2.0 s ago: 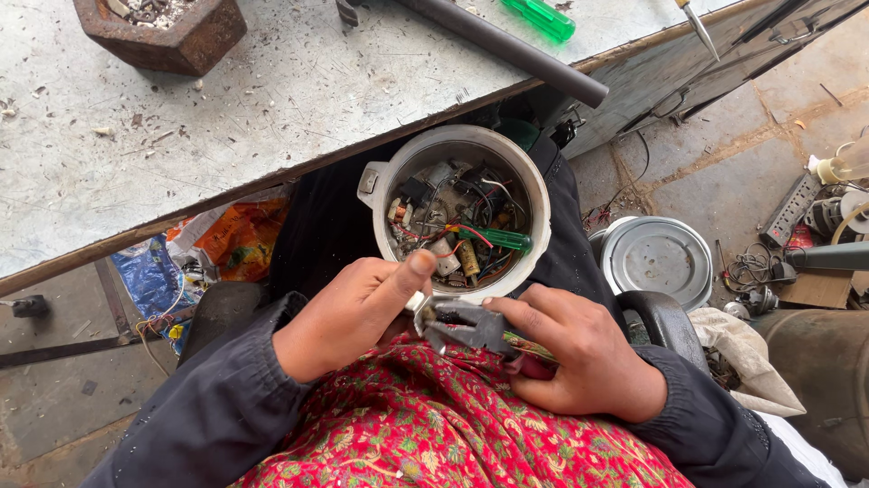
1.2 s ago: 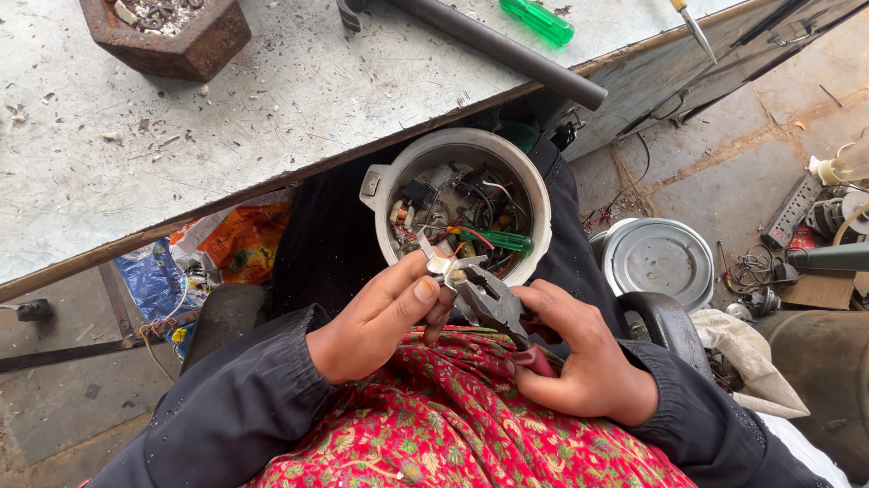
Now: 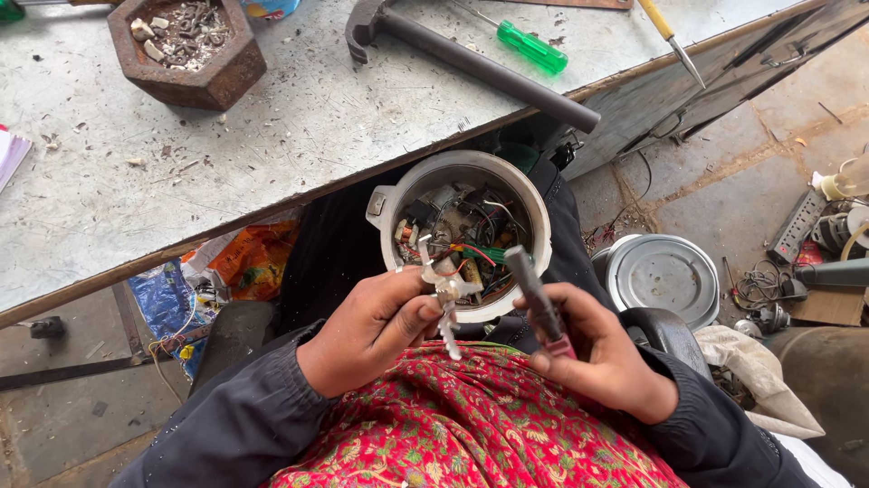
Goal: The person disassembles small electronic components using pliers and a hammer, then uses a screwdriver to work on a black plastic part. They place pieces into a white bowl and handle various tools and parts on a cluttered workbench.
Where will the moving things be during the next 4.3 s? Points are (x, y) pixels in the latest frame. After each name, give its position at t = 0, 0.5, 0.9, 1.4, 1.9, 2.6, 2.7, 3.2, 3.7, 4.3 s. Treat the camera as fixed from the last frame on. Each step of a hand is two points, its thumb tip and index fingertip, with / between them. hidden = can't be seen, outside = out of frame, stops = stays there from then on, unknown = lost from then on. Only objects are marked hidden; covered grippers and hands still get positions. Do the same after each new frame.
pliers with red and pink handles: (546, 319) (531, 304) (507, 316) (504, 311) (505, 313) (505, 310) (504, 310) (495, 287) (484, 280) (484, 280)
small metal mixer blade assembly: (445, 282) (445, 276) (436, 255) (414, 255) (428, 251) (442, 264) (441, 264) (478, 299) (517, 342) (513, 342)
left hand: (436, 303)/(432, 316) (428, 294)/(446, 253) (427, 273)/(429, 238) (402, 242)/(399, 234) (412, 259)/(413, 243) (419, 268)/(414, 255) (421, 269)/(417, 253) (458, 302)/(456, 290) (493, 339)/(491, 293) (493, 354)/(488, 335)
right hand: (533, 365)/(521, 305) (522, 358)/(516, 283) (506, 369)/(497, 287) (506, 366)/(497, 286) (505, 365)/(495, 287) (505, 362)/(497, 286) (504, 362)/(497, 285) (515, 313)/(503, 265) (529, 350)/(522, 335) (532, 350)/(526, 325)

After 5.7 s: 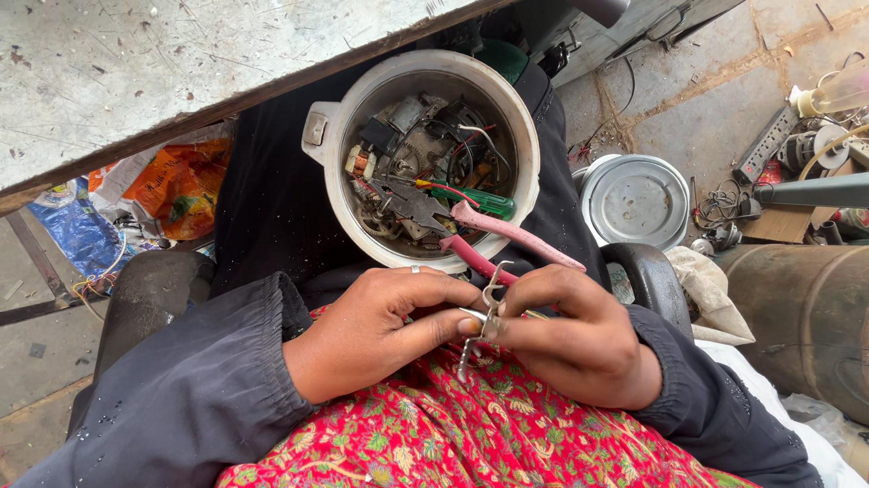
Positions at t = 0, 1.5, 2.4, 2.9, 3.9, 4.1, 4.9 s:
small metal mixer blade assembly: (486, 320) (481, 310) (480, 311) outside outside outside outside
dark metal claw hammer: (595, 5) (595, 5) (595, 5) (595, 5) outside hidden outside
left hand: (467, 322)/(482, 313) (463, 319)/(470, 328) (459, 317)/(456, 318) outside outside outside outside
right hand: (505, 341)/(496, 326) (506, 309)/(504, 280) (495, 306)/(488, 300) (546, 181)/(547, 127) outside unknown

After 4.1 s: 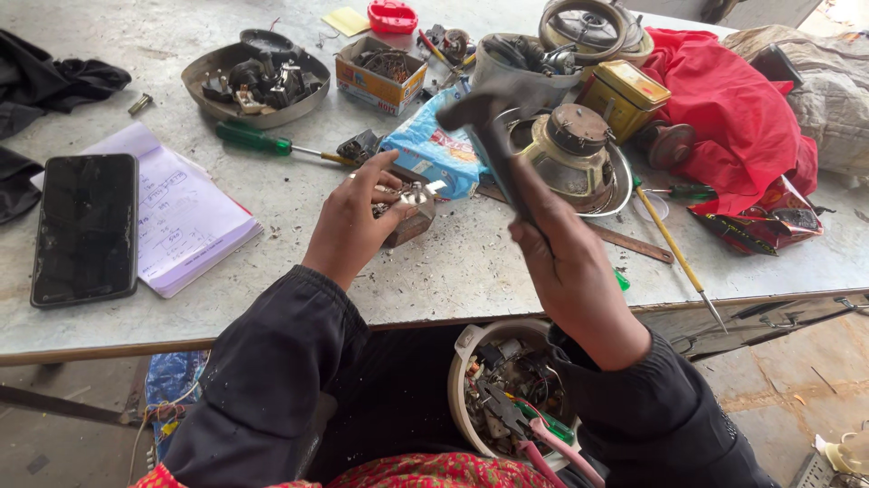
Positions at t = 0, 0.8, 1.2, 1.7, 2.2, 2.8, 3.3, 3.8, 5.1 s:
dark metal claw hammer: (513, 183) (478, 212) (489, 202) (527, 188) (569, 165) (501, 193) (534, 214) (533, 246) (515, 261)
left hand: (411, 211)/(395, 153) (405, 203)/(410, 185) (403, 203)/(411, 191) (406, 200)/(414, 187) (410, 202)/(418, 191) (403, 197)/(411, 187) (395, 184)/(401, 176) (391, 182)/(391, 179) (407, 202)/(414, 194)
right hand: (508, 235)/(514, 166) (481, 245)/(480, 193) (491, 244)/(493, 185) (521, 234)/(533, 175) (539, 218)/(561, 158) (495, 232)/(499, 170) (528, 252)/(541, 194) (529, 273)/(538, 221) (510, 286)/(517, 237)

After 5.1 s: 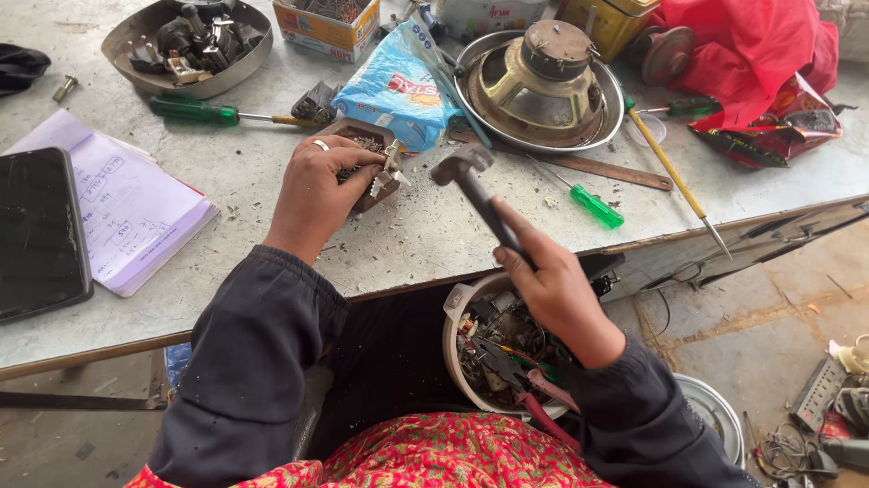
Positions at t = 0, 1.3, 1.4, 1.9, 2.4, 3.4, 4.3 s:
small metal mixer blade assembly: (388, 171) (420, 206) (420, 206) (414, 201) (373, 152) (389, 166) (386, 162)
dark metal claw hammer: (496, 224) (524, 168) (513, 185) (492, 223) (515, 220) (488, 234) (506, 195)
left hand: (373, 170)/(380, 159) (399, 187)/(400, 178) (409, 206)/(402, 194) (401, 213)/(387, 206) (360, 145)/(355, 138) (378, 170)/(370, 162) (374, 165)/(376, 159)
right hand: (496, 251)/(498, 195) (520, 202)/(538, 135) (512, 215)/(524, 153) (501, 261)/(501, 205) (514, 248)/(519, 196) (490, 266)/(490, 213) (512, 223)/(509, 173)

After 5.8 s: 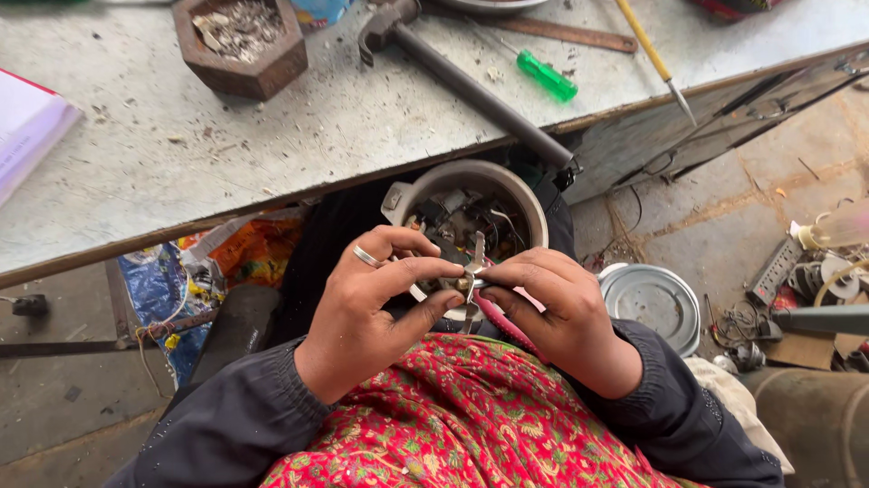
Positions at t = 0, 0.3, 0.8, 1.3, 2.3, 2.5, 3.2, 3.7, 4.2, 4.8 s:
pliers with red and pink handles: (492, 301) (492, 301) (492, 301) (492, 301) (492, 301) (492, 301) (492, 301) (469, 283) (498, 279) (523, 265)
small metal mixer blade assembly: (472, 279) (466, 283) (469, 284) (475, 289) (476, 281) (480, 277) (432, 242) (418, 238) (82, 97) outside
left hand: (453, 300)/(453, 268) (451, 297)/(448, 273) (452, 297)/(450, 273) (451, 298)/(452, 279) (450, 300)/(455, 258) (457, 299)/(461, 269) (413, 250)/(418, 234) (406, 247)/(409, 232) (119, 47)/(100, 46) outside
right hand: (488, 295)/(490, 272) (485, 296)/(485, 272) (486, 296)/(483, 275) (487, 296)/(486, 277) (502, 294)/(491, 269) (508, 286)/(497, 258) (500, 269)/(493, 225) (491, 294)/(482, 262) (514, 297)/(510, 263) (537, 282)/(537, 256)

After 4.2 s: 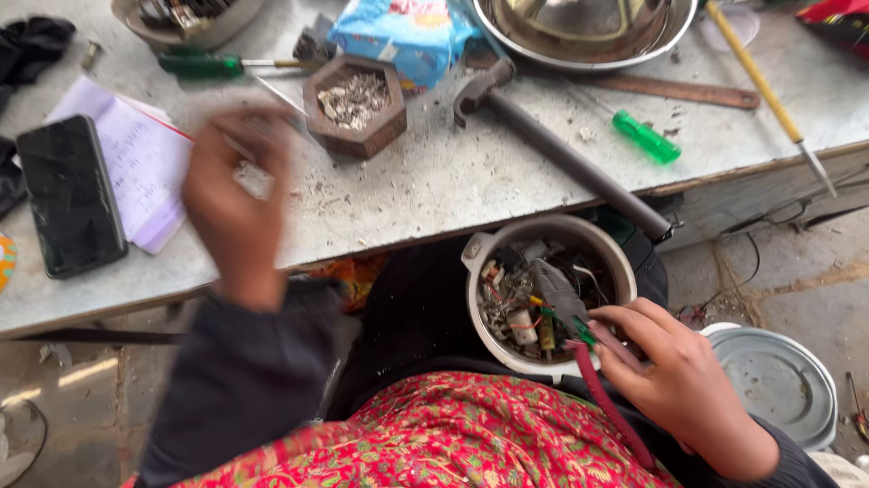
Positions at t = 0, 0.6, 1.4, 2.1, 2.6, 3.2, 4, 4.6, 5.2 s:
pliers with red and pink handles: (587, 336) (613, 326) (601, 328) (585, 324) (572, 324) (551, 322) stops
small metal mixer blade assembly: (258, 169) (239, 54) hidden hidden hidden hidden hidden hidden hidden
small black plastic switch: hidden hidden hidden (498, 266) (514, 281) (569, 372) (561, 357) (571, 366) (557, 370)
left hand: (285, 131)/(274, 132) (256, 76)/(261, 45) (493, 282)/(499, 262) (489, 275)/(503, 264) (506, 297)/(513, 272) (537, 376)/(573, 348) (546, 367)/(565, 351) (549, 367)/(565, 367) (547, 390)/(558, 355)
right hand: (602, 351)/(598, 315) (628, 337)/(628, 310) (609, 340)/(610, 309) (608, 336)/(597, 310) (589, 350)/(583, 317) (578, 391)/(573, 352) (580, 385)/(580, 340) (584, 385)/(580, 345) (574, 400)/(574, 356)

